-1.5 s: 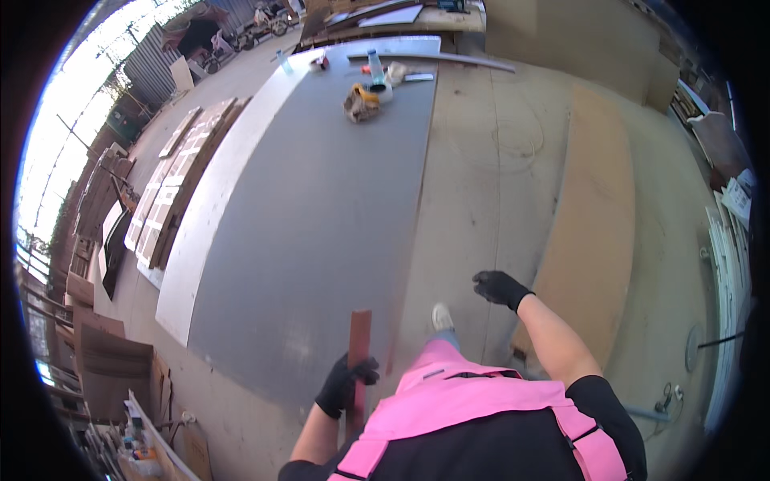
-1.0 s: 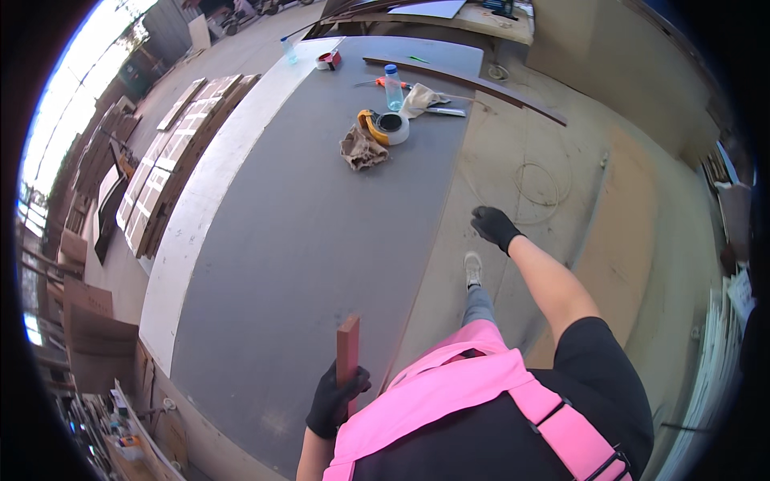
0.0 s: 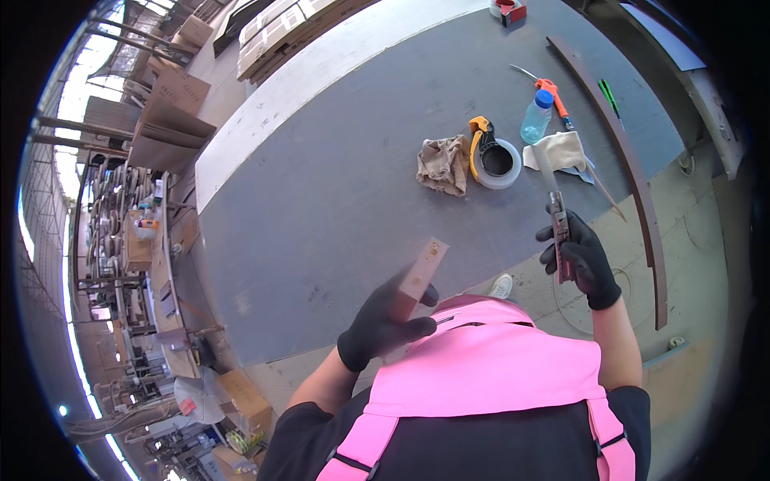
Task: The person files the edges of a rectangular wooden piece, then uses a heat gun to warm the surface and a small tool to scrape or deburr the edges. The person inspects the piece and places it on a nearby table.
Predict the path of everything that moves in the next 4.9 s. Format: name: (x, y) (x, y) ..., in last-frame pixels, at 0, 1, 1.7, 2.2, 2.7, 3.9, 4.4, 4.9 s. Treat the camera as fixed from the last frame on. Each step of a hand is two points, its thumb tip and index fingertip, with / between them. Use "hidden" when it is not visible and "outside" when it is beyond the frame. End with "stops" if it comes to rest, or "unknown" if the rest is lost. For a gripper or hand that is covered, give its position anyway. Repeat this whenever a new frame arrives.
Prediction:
brown wooden plank with drilled holes and label: (413, 289) (437, 313) (443, 308) (443, 309) (433, 330) (447, 333) (443, 317) (444, 319)
utility knife with long snap-off blade: (557, 210) (445, 352) (450, 343) (468, 341) (468, 329) (472, 308) (466, 269) (427, 269)
left hand: (434, 326)/(432, 269) (459, 336)/(448, 290) (457, 324)/(453, 292) (453, 324)/(450, 292) (451, 315)/(447, 286) (458, 344)/(454, 304) (456, 326)/(453, 289) (456, 335)/(451, 290)
right hand: (563, 244)/(550, 214) (497, 343)/(485, 319) (502, 344)/(491, 312) (524, 335)/(510, 306) (519, 328)/(511, 297) (521, 313)/(512, 279) (500, 305)/(499, 298) (463, 286)/(472, 282)

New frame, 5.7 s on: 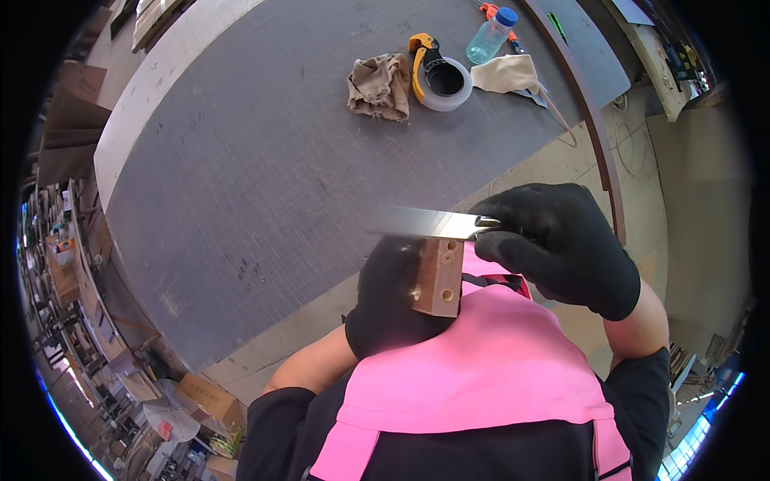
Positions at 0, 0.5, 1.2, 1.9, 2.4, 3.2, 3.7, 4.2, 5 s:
brown wooden plank with drilled holes and label: (438, 277) (442, 277) (437, 281) (441, 281) (444, 277) (440, 276) (431, 275) (424, 272) (355, 318)
utility knife with long snap-off blade: (474, 225) (485, 231) (494, 259) (479, 240) (478, 224) (482, 232) (482, 264) (467, 252) (473, 191)
left hand: (449, 284)/(440, 236) (446, 287)/(446, 244) (449, 279)/(449, 235) (446, 285)/(448, 247) (453, 287)/(454, 245) (445, 286)/(446, 248) (444, 275)/(448, 245) (440, 269)/(437, 232) (463, 256)/(444, 208)
right hand: (486, 241)/(486, 230) (497, 252)/(498, 246) (501, 277)/(499, 264) (484, 261)/(494, 248) (486, 246)/(496, 237) (486, 257)/(496, 247) (483, 284)/(491, 265) (481, 263)/(482, 251) (467, 218)/(434, 216)

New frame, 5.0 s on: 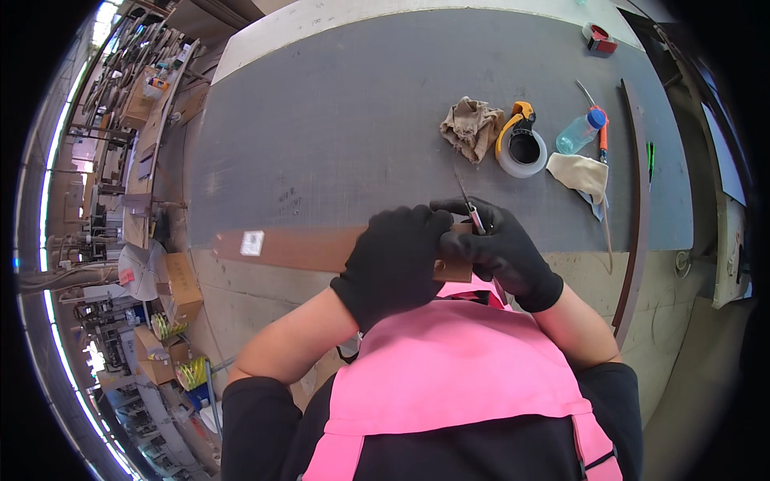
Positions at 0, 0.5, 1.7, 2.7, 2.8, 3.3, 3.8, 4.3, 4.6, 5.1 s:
brown wooden plank with drilled holes and label: (337, 250) (379, 179) (356, 180) (373, 168) (363, 161) (290, 104) (296, 104) (357, 174) (348, 176) (342, 176)
utility knife with long snap-off blade: (474, 216) (570, 219) (550, 202) (532, 220) (528, 218) (522, 200) (510, 199) (525, 216) (519, 216) hidden
left hand: (443, 269)/(448, 221) (308, 171)/(338, 146) (284, 188)/(296, 144) (358, 193)/(356, 141) (359, 187)/(354, 137) (299, 146)/(321, 129) (336, 133)/(348, 113) (389, 164)/(395, 155) (387, 160)/(393, 151) (377, 155)/(388, 150)
right hand: (455, 229)/(437, 220) (532, 236)/(520, 204) (527, 199)/(513, 182) (516, 215)/(518, 191) (510, 213)/(513, 192) (499, 201)/(498, 182) (486, 201)/(485, 176) (502, 215)/(508, 190) (496, 217)/(501, 194) unknown

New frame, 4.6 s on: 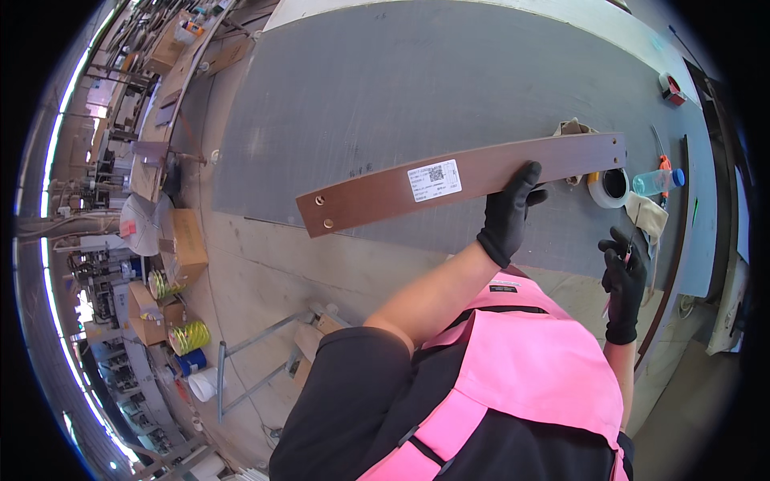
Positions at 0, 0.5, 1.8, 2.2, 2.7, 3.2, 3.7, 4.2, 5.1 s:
brown wooden plank with drilled holes and label: (475, 172) (467, 170) (464, 173) (464, 173) (464, 173) (466, 173) (467, 173) (477, 179) (478, 216)
utility knife with long snap-off blade: (627, 255) hidden (620, 246) (621, 246) (620, 250) (621, 249) (620, 249) (622, 246) (609, 244)
left hand: (531, 170)/(530, 160) (523, 161)/(523, 156) (522, 165)/(521, 160) (522, 166)/(520, 162) (520, 168)/(516, 161) (520, 169)/(517, 162) (518, 170)/(517, 163) (445, 175)/(459, 175) (451, 213)/(465, 209)

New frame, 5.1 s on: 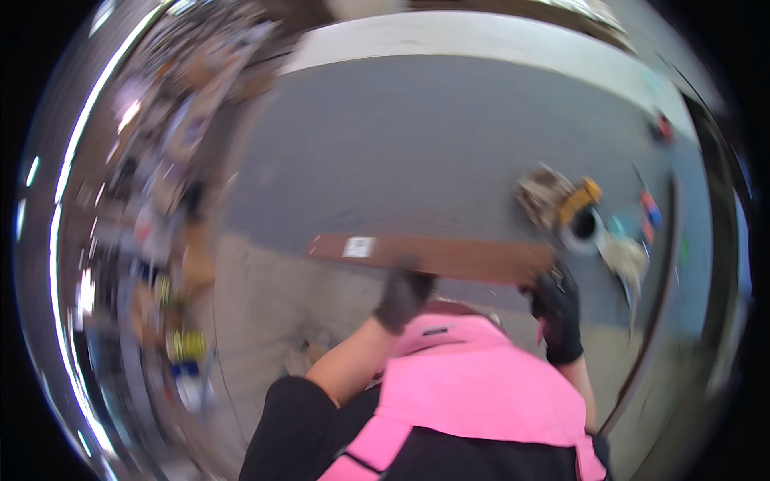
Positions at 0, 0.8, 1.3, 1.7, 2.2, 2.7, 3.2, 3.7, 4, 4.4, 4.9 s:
brown wooden plank with drilled holes and label: (427, 256) (265, 264) (215, 279) (199, 301) (184, 327) (180, 378) (202, 438) (233, 468) (248, 467) (262, 463) (268, 458)
utility knife with long snap-off blade: (553, 283) (357, 204) (346, 155) hidden hidden hidden hidden hidden hidden hidden hidden
left hand: (408, 254)/(423, 251) (262, 276)/(253, 245) (219, 277)/(210, 268) (201, 295)/(195, 293) (186, 328)/(183, 327) (181, 378)/(181, 380) (199, 434)/(203, 445) (234, 462)/(238, 471) (251, 461)/(255, 470) (261, 460)/(263, 468) (261, 462)/(265, 465)
right hand: (539, 281)/(535, 258) (349, 197)/(349, 207) (349, 165)/(347, 156) (295, 160)/(295, 150) (233, 208)/(231, 200) (158, 359)/(164, 366) (196, 439)/(202, 442) (225, 472)/(229, 469) (242, 473)/(247, 472) (264, 465)/(266, 464) (268, 451)/(272, 450)

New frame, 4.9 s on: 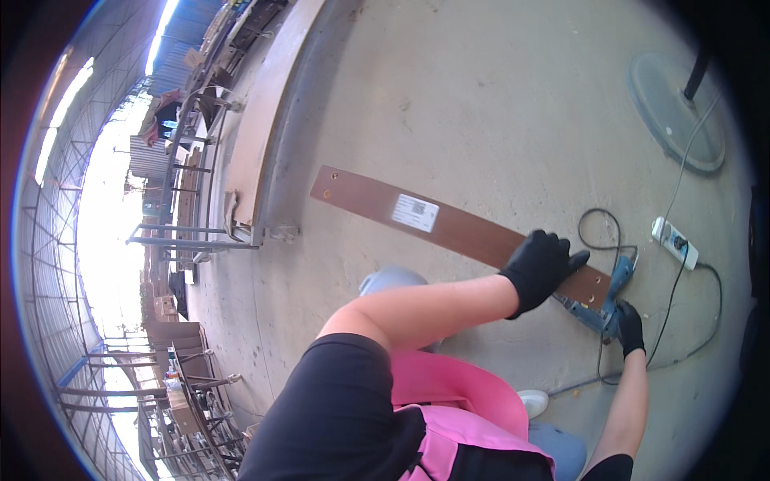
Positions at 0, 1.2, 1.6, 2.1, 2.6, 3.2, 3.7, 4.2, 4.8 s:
brown wooden plank with drilled holes and label: (475, 237) (508, 226) (527, 225) (527, 227) (518, 233) (495, 243) (546, 249) (556, 237) (558, 211)
blue corded heat gun: (605, 313) (605, 313) (605, 313) (605, 313) (605, 313) (595, 304) (583, 319) (570, 327) (655, 314)
left hand: (558, 270)/(580, 254) (554, 251)/(593, 231) (566, 250)/(611, 233) (562, 256)/(605, 241) (554, 268)/(597, 257) (507, 262)/(549, 230) (511, 259)/(562, 229) (527, 261)/(565, 214) (531, 235)/(561, 189)
right hand: (622, 311)/(618, 304) (619, 308)/(617, 302) (619, 307)/(617, 300) (630, 307)/(641, 269) (618, 282)/(620, 273) (626, 276)/(633, 269) (619, 294)/(607, 304) (589, 317)/(588, 299) (625, 363)/(624, 319)

